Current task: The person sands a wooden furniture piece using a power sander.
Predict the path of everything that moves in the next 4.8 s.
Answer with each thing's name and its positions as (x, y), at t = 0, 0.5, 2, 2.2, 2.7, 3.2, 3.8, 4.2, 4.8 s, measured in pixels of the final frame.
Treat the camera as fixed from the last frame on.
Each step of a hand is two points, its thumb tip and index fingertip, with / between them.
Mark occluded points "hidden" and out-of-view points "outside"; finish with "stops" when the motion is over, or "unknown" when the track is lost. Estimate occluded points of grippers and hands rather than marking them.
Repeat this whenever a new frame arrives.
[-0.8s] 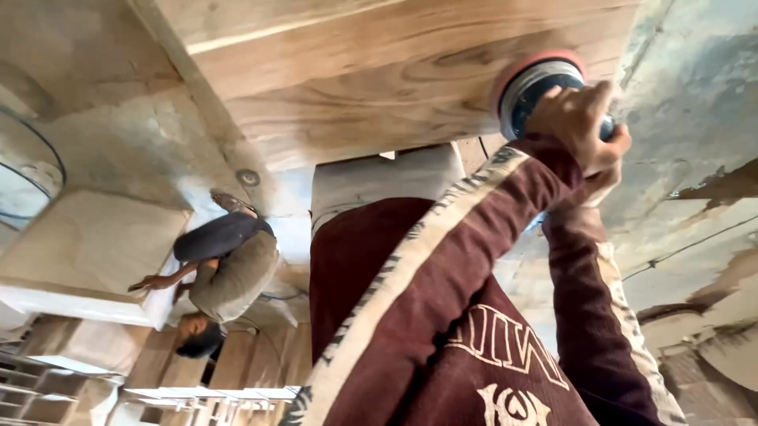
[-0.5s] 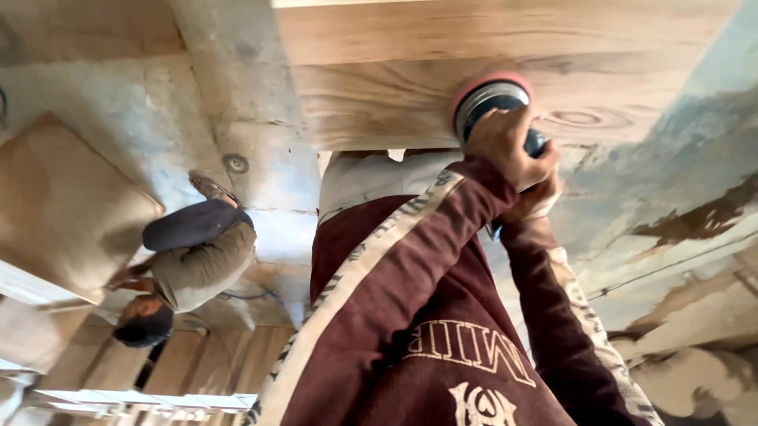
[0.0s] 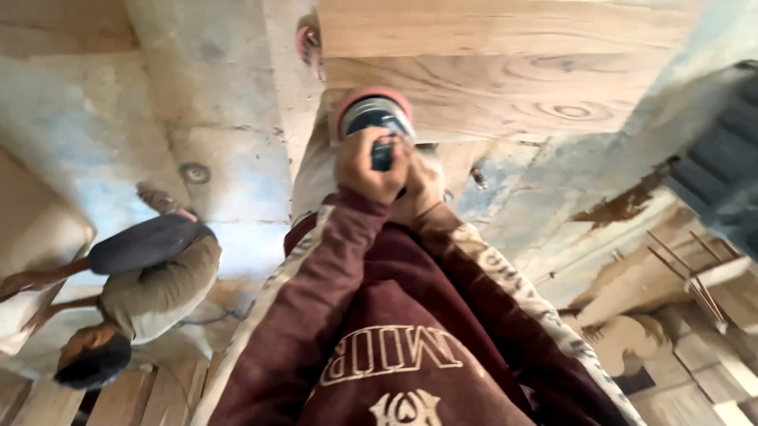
orbital sander with red pad: (374, 128) (429, 135) (553, 115) (491, 105) (374, 90) (405, 87) (439, 93) (461, 105) (470, 144)
left hand: (396, 143)/(386, 132) (445, 156)/(441, 137) (609, 141)/(602, 114) (542, 134)/(531, 112) (395, 101)/(379, 86) (417, 94)/(404, 71) (437, 100)/(430, 77) (466, 115)/(464, 89) (480, 149)/(479, 130)
right hand: (371, 192)/(393, 142) (411, 192)/(436, 153) (570, 148)/(585, 136) (489, 156)/(527, 132) (361, 148)/(393, 98) (407, 162)/(414, 91) (420, 159)/(447, 95) (443, 177)/(465, 116) (448, 191)/(480, 148)

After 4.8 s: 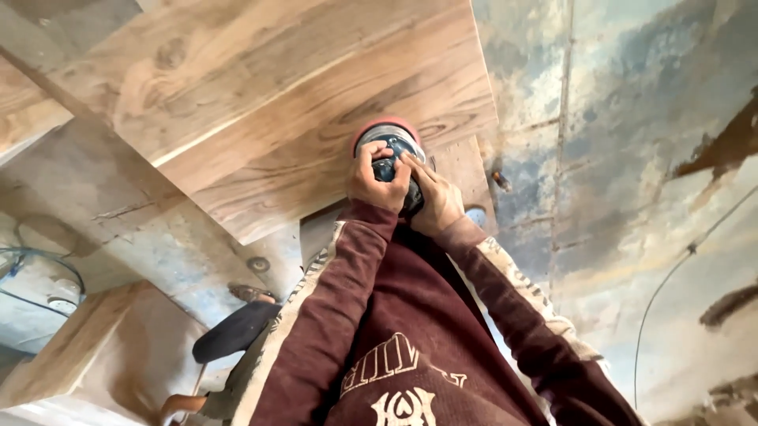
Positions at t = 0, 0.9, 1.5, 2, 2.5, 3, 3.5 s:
orbital sander with red pad: (388, 159) (371, 192) (351, 170) (377, 106) (404, 84) (406, 78) (374, 113)
wooden furniture piece: (302, 101) (361, 67) (353, 61) (313, 44) (297, 13) (281, 10) outside
left hand: (398, 159)/(385, 144) (298, 237)/(288, 238) (307, 207)/(305, 215) (303, 191)/(299, 186) (318, 148)/(314, 148) (306, 146)/(304, 149) (321, 141)/(316, 140)
right hand: (398, 208)/(402, 157) (380, 221)/(389, 181) (362, 201)/(379, 159) (383, 137)/(411, 85) (408, 115)/(437, 56) (424, 107)/(435, 49) (387, 132)/(387, 80)

